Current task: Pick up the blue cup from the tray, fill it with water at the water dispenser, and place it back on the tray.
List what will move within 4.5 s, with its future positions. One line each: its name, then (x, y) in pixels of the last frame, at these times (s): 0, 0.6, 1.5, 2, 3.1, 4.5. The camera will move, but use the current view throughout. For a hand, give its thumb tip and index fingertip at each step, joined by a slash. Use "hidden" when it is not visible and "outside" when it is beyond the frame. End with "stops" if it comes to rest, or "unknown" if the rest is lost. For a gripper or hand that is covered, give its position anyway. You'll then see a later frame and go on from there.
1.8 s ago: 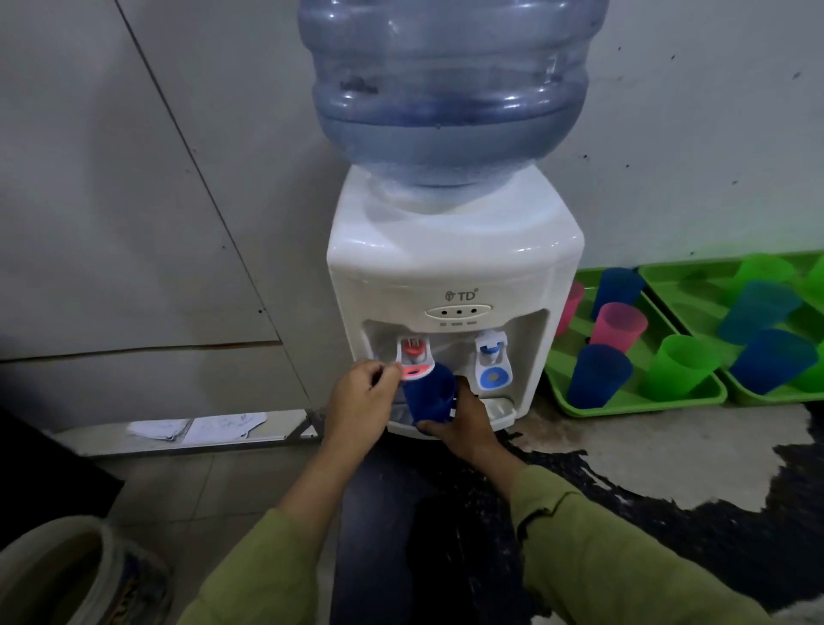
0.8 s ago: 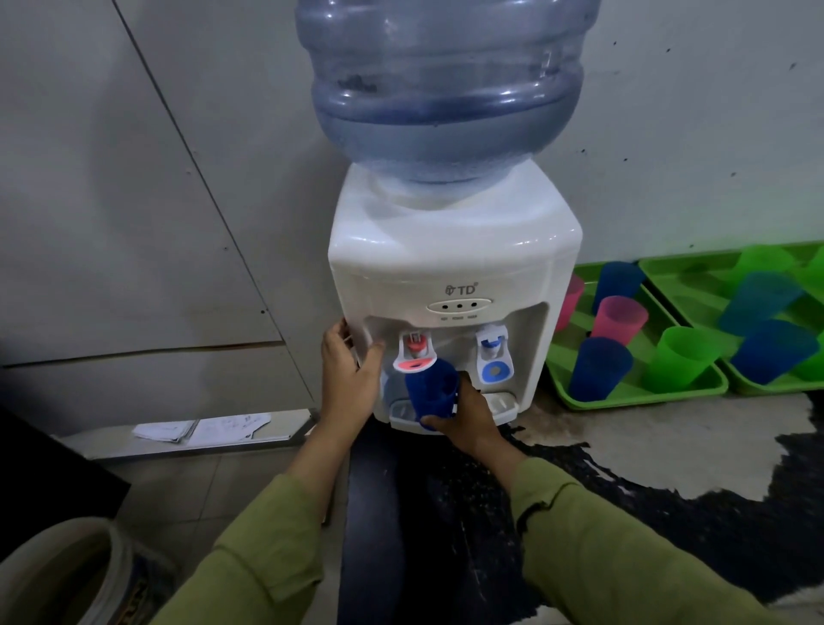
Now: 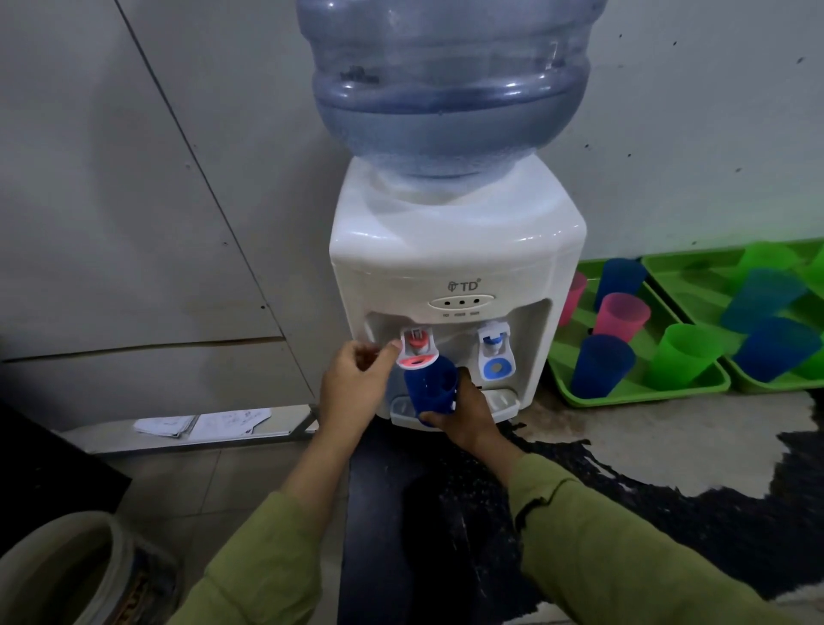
blue plastic cup: (431, 387) (434, 392) (491, 421) (711, 403) (725, 235) (698, 274)
red dispenser tap lever: (417, 360) (427, 379) stops
left hand: (398, 340)/(385, 352) (416, 369)/(415, 384) (447, 415)/(443, 417) (646, 408)/(637, 410) (709, 307)/(683, 283) (704, 308)/(684, 293)
right hand: (419, 416)/(442, 379) (420, 417)/(442, 376) (485, 461)/(497, 415) (704, 438)/(708, 378) (722, 252)/(729, 220) (747, 257)/(748, 237)

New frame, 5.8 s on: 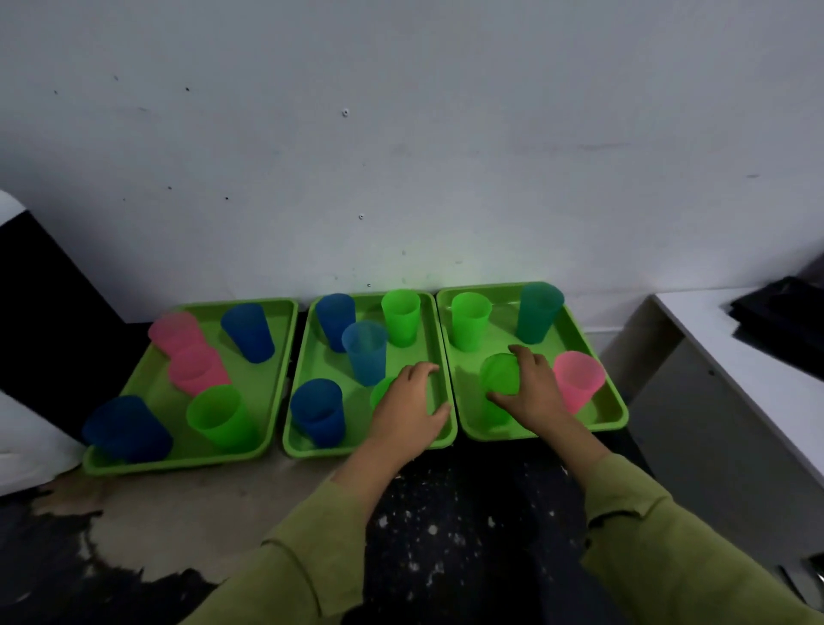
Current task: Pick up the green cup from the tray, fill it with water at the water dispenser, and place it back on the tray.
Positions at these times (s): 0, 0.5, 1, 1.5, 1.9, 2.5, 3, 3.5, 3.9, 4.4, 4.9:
green plastic cup: (500, 385) (418, 325) (188, 369) outside outside outside outside outside outside outside outside
left hand: (452, 398)/(438, 359) (419, 365)/(388, 308) (176, 406)/(164, 361) outside outside outside outside outside outside outside outside
right hand: (486, 396)/(512, 347) (389, 335)/(426, 279) (117, 346)/(171, 312) outside outside outside outside outside outside outside outside

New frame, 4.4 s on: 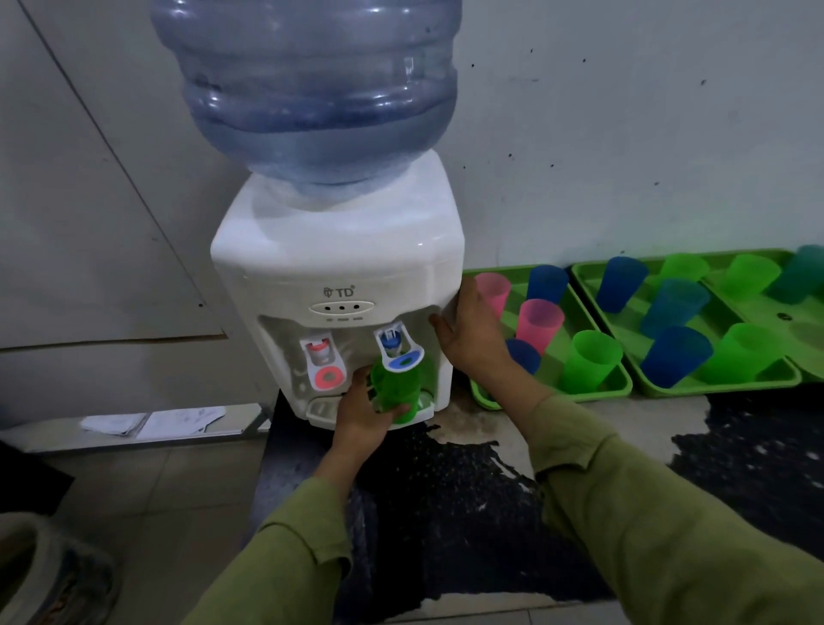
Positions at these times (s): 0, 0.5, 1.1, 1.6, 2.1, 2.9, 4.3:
green plastic cup: (398, 390) (399, 389) (400, 396) (401, 392) (400, 394) (465, 424) outside
blue dispenser tap lever: (404, 360) (404, 360) (404, 360) (403, 365) (401, 381) (402, 371) (402, 371)
left hand: (412, 407)/(382, 369) (410, 413)/(381, 372) (373, 348)/(378, 370) (390, 364)/(382, 371) (390, 374)/(379, 376) (408, 390)/(389, 387) (754, 422)/(728, 376)
right hand: (434, 313)/(454, 282) (434, 314)/(454, 283) (435, 332)/(451, 300) (392, 420)/(418, 370) (382, 405)/(405, 377) (454, 446)/(477, 408) outside

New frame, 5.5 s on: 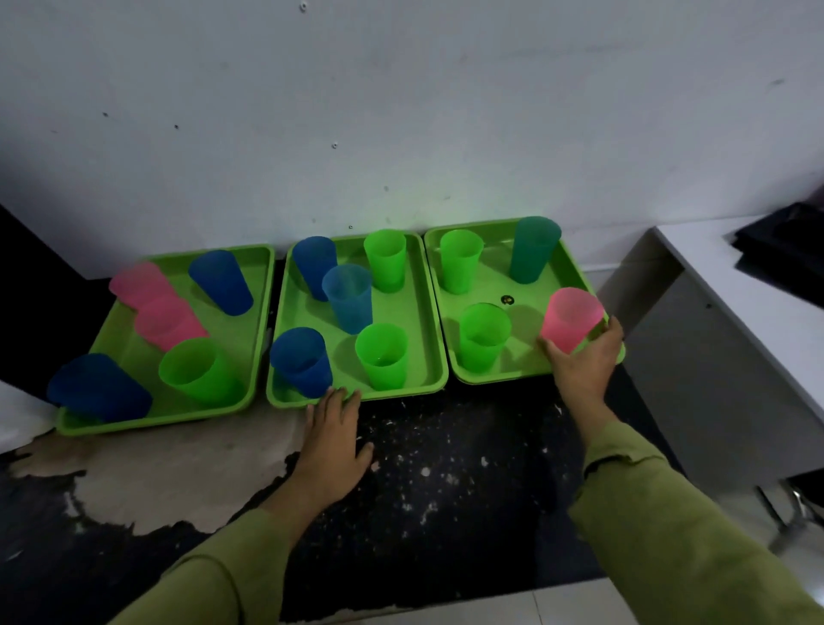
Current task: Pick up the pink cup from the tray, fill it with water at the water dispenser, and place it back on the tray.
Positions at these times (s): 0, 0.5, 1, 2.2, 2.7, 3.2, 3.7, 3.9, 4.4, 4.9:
pink plastic cup: (569, 321) (573, 325) (531, 340) (20, 435) outside outside outside outside outside outside
left hand: (372, 435)/(356, 381) (371, 433)/(357, 384) (310, 446)/(316, 417) outside outside outside outside outside outside outside
right hand: (539, 338)/(608, 317) (548, 327)/(601, 313) (486, 363)/(556, 336) outside outside outside outside outside outside outside

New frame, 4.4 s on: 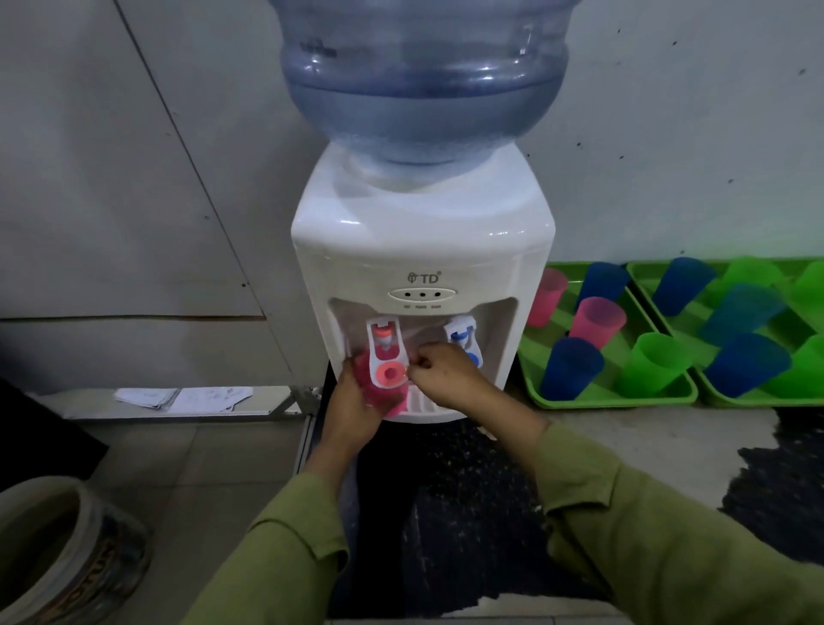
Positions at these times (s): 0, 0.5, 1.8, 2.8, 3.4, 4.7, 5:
pink plastic cup: (380, 387) (383, 377) (384, 378) (382, 379) (384, 387) (673, 440) (801, 418)
red dispenser tap lever: (390, 374) (393, 344) (394, 342) (397, 353) (389, 365) (425, 368) (425, 368)
left hand: (402, 399)/(376, 362) (403, 403)/(376, 355) (404, 402)/(374, 354) (401, 399)/(373, 360) (400, 398)/(373, 359) (726, 471)/(671, 419) outside/(792, 390)
right hand: (412, 369)/(423, 381) (430, 334)/(427, 353) (507, 300)/(519, 277) (407, 343)/(416, 365) (401, 361)/(405, 365) (790, 469)/(771, 442) outside

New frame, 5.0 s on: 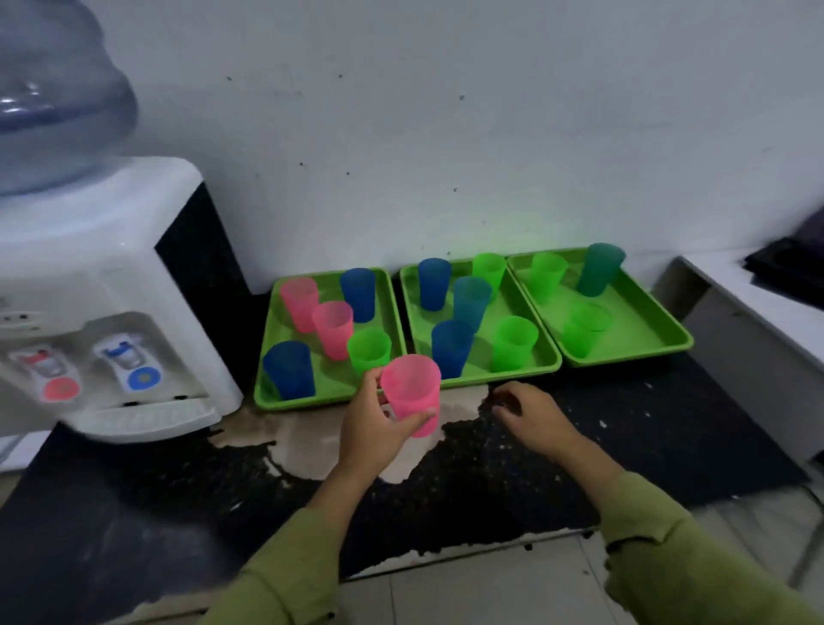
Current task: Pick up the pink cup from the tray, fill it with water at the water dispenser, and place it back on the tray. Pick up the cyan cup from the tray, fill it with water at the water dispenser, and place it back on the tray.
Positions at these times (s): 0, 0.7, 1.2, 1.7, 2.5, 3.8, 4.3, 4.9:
pink plastic cup: (412, 393) (595, 333) (656, 306) (642, 315) stops
cyan plastic cup: (599, 268) (599, 268) (599, 268) (599, 268) (599, 268) (610, 229) (534, 284) (345, 397)
left hand: (437, 415)/(396, 370) (630, 345)/(579, 311) (686, 321)/(641, 288) (668, 328)/(628, 299) (649, 267)/(610, 258) (638, 233)/(594, 214) (569, 288)/(517, 262) (373, 396)/(326, 378)
right hand: (493, 410)/(495, 392) (629, 351)/(626, 344) (678, 338)/(676, 316) (682, 335)/(672, 318) (652, 304)/(645, 283) (646, 259)/(641, 249) (571, 287)/(570, 271) (391, 354)/(389, 334)

